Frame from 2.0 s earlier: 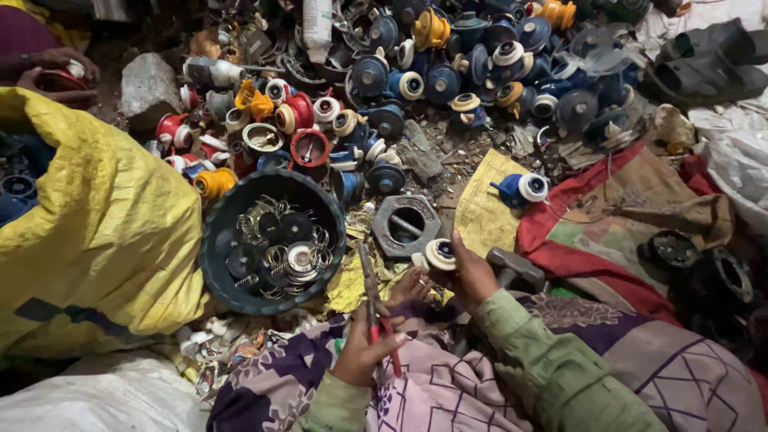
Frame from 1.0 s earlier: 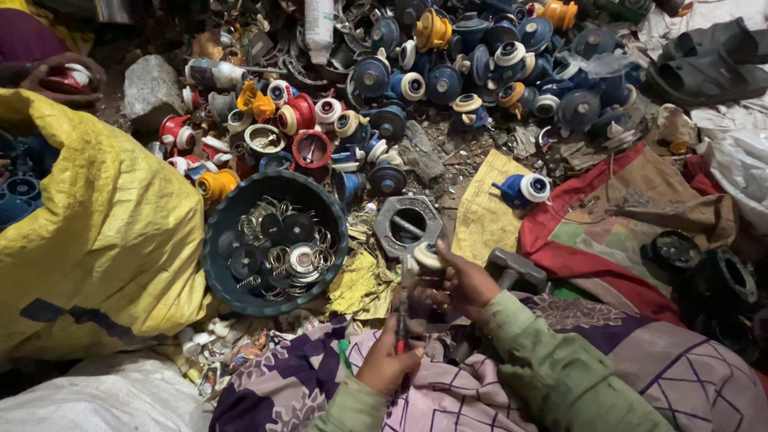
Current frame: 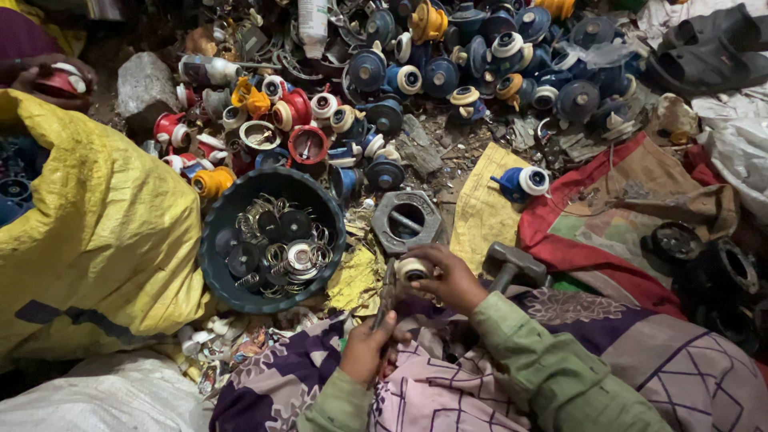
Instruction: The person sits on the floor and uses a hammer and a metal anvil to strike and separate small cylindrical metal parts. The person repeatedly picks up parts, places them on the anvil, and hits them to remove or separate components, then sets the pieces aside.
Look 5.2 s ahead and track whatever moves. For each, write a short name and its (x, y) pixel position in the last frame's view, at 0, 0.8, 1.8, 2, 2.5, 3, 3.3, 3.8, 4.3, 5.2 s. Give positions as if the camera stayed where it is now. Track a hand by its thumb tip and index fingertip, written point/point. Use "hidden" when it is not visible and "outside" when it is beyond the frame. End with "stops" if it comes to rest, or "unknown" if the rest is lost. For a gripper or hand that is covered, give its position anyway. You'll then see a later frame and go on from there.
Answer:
red-handled pliers: (383, 312) (382, 302) (390, 305) (392, 308) (392, 311) (387, 306) (370, 300) (387, 301) (381, 300) (361, 265)
blue cylindrical regulator part with cream ring: (414, 271) (409, 258) (419, 255) (425, 256) (423, 260) (416, 256) (394, 249) (418, 256) (415, 247) (391, 225)
left hand: (390, 314)/(399, 335) (399, 316)/(395, 329) (407, 323)/(402, 335) (409, 328)/(405, 334) (410, 329)/(403, 334) (403, 320)/(399, 335) (388, 313)/(391, 317) (401, 320)/(396, 314) (395, 321)/(402, 326) (376, 284)/(368, 294)
right hand: (415, 288)/(409, 257) (414, 272)/(411, 246) (415, 264)/(419, 239) (416, 261)/(425, 240) (416, 269)/(417, 244) (416, 270)/(412, 254) (427, 252)/(435, 222) (429, 251)/(419, 244) (439, 237)/(435, 224) (473, 247)/(496, 220)

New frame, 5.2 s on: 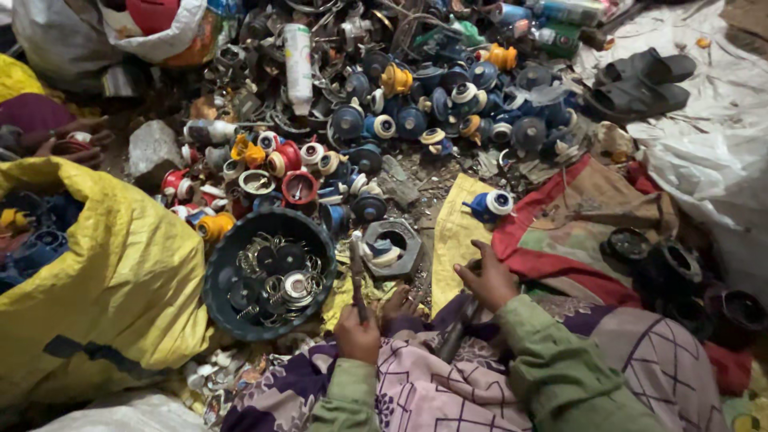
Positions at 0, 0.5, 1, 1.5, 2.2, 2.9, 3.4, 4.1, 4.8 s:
red-handled pliers: (358, 292) (397, 304) (404, 321) (418, 325) (425, 327) (405, 320) (374, 316) (396, 322) (398, 318)
blue cylindrical regulator part with cream ring: (383, 253) (426, 271) (454, 265) (458, 268) (457, 269) (453, 264) (449, 267) (435, 272) (433, 276)
left hand: (373, 308)/(366, 319) (415, 323)/(411, 312) (415, 346)/(426, 350) (412, 354)/(422, 365) (426, 348)/(440, 365) (411, 341)/(422, 347) (372, 348)/(389, 351) (411, 355)/(415, 350) (414, 347)/(414, 338)
right hand: (457, 268)/(476, 243) (449, 261)/(424, 282) (474, 243)/(448, 242) (475, 251)/(452, 250) (481, 247)/(449, 253) (453, 265)/(450, 252) (459, 257)/(448, 249) (429, 293)/(431, 258) (443, 270)/(433, 271)

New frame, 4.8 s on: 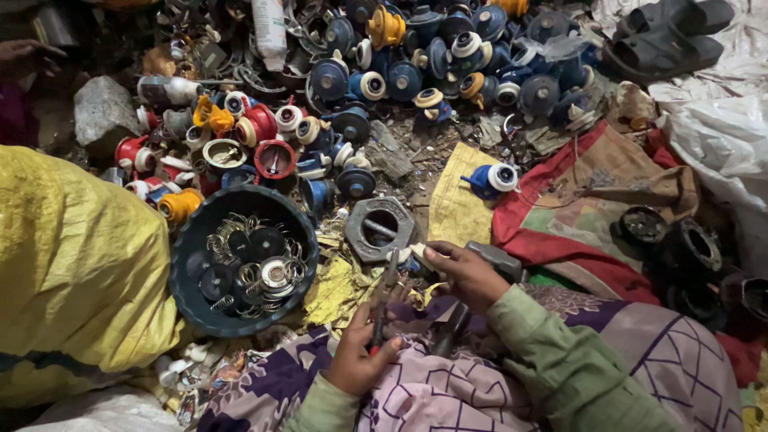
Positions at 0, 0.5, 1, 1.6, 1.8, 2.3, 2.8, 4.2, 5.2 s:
red-handled pliers: (383, 310) (385, 312) (373, 304) (334, 354) (391, 373) (385, 384) (381, 366) (346, 376) (357, 385)
blue cylindrical regulator part with cream ring: (422, 258) (421, 264) (406, 256) (434, 267) (438, 275) (434, 294) (435, 312) (401, 306) (394, 319)
left hand: (400, 343)/(400, 331) (404, 345)/(406, 336) (392, 333)/(399, 326) (342, 424)/(360, 402) outside/(408, 428) outside/(411, 417) (402, 427)/(403, 424) (370, 431)/(383, 412) outside
right hand: (434, 252)/(422, 251) (427, 258)/(417, 245) (418, 277)/(416, 239) (460, 226)/(432, 259) (461, 230)/(431, 266) (464, 268)/(418, 272) (442, 316)/(412, 291) (409, 340)/(383, 275) (412, 330)/(371, 303)

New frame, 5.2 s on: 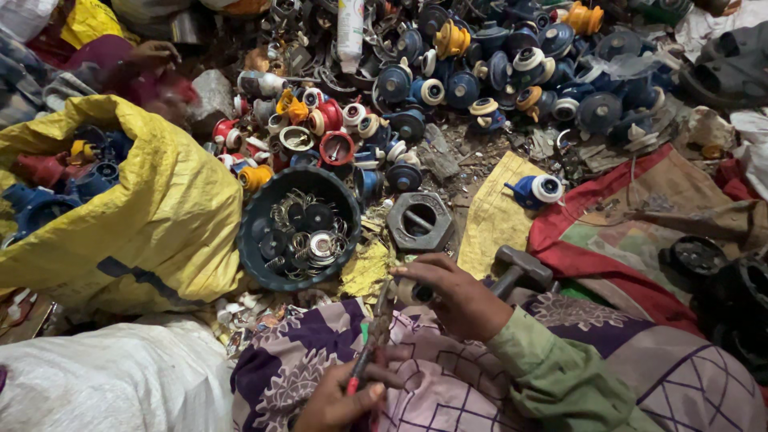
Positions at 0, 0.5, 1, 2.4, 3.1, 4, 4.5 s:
blue cylindrical regulator part with cream ring: (414, 289) (415, 274) (412, 288) (405, 233) (407, 237) (410, 240) (411, 243)
steel hammer: (512, 276) (512, 276) (512, 276) (503, 278) (459, 200) (416, 224) (460, 197)
left hand: (377, 392)/(395, 386) (394, 390)/(401, 383) (372, 383)/(370, 363) (392, 252)/(393, 256) (391, 261)/(394, 263) stops
right hand: (430, 305)/(394, 269) (412, 292)/(411, 252) (412, 303)/(408, 268) (499, 270)/(499, 275) (460, 258)/(472, 221) (436, 274)/(425, 228) (454, 246)/(462, 222)

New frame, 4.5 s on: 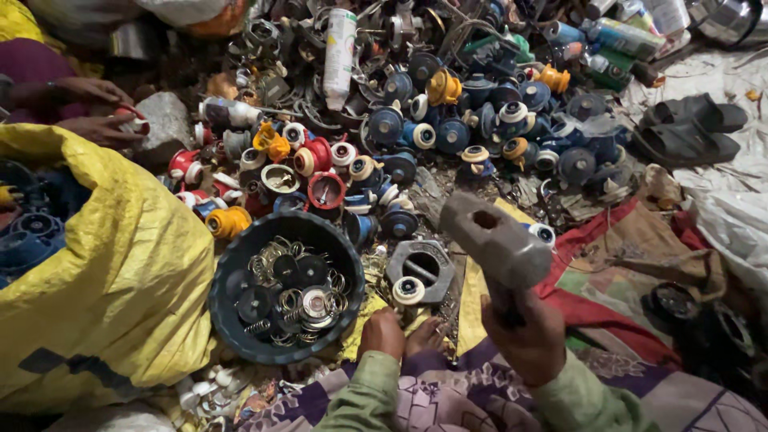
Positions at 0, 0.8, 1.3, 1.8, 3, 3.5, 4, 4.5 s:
blue cylindrical regulator part with cream ring: (408, 292) (407, 290) (404, 290) (404, 292) (404, 283) (409, 293) (401, 313) (408, 313)
steel hammer: (499, 258) (436, 286) (515, 251) (457, 272) (507, 314) (503, 313) stops
right hand: (488, 307)/(501, 284) (450, 334)/(444, 288) (500, 309)/(517, 274) (472, 329)/(472, 281) (489, 317)/(486, 318) stops

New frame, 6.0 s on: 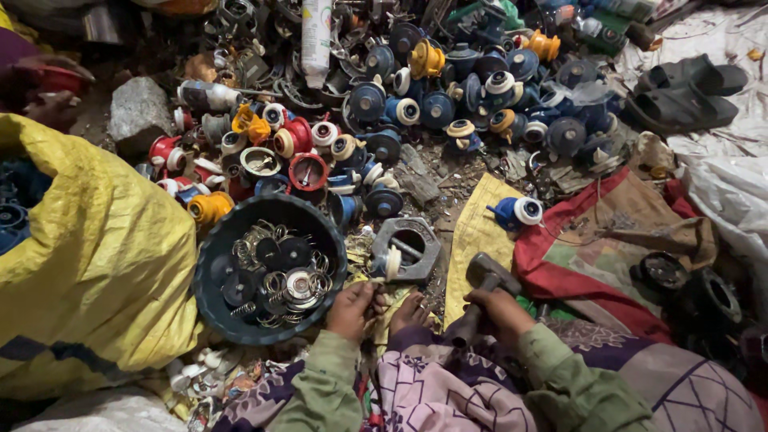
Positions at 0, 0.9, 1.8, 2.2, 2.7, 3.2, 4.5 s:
steel hammer: (486, 286) (487, 286) (491, 288) (473, 242) (416, 270) (409, 266) (408, 273)
left hand: (369, 285)/(381, 290) (371, 279)/(381, 278) (405, 295)/(386, 294) (380, 284)/(379, 288) stops
right hand: (469, 294)/(471, 299) (480, 288)/(473, 291) (485, 286)/(475, 291) (471, 294)/(484, 257) (443, 311)/(427, 261) (432, 310)/(418, 259) (435, 318)/(416, 267)

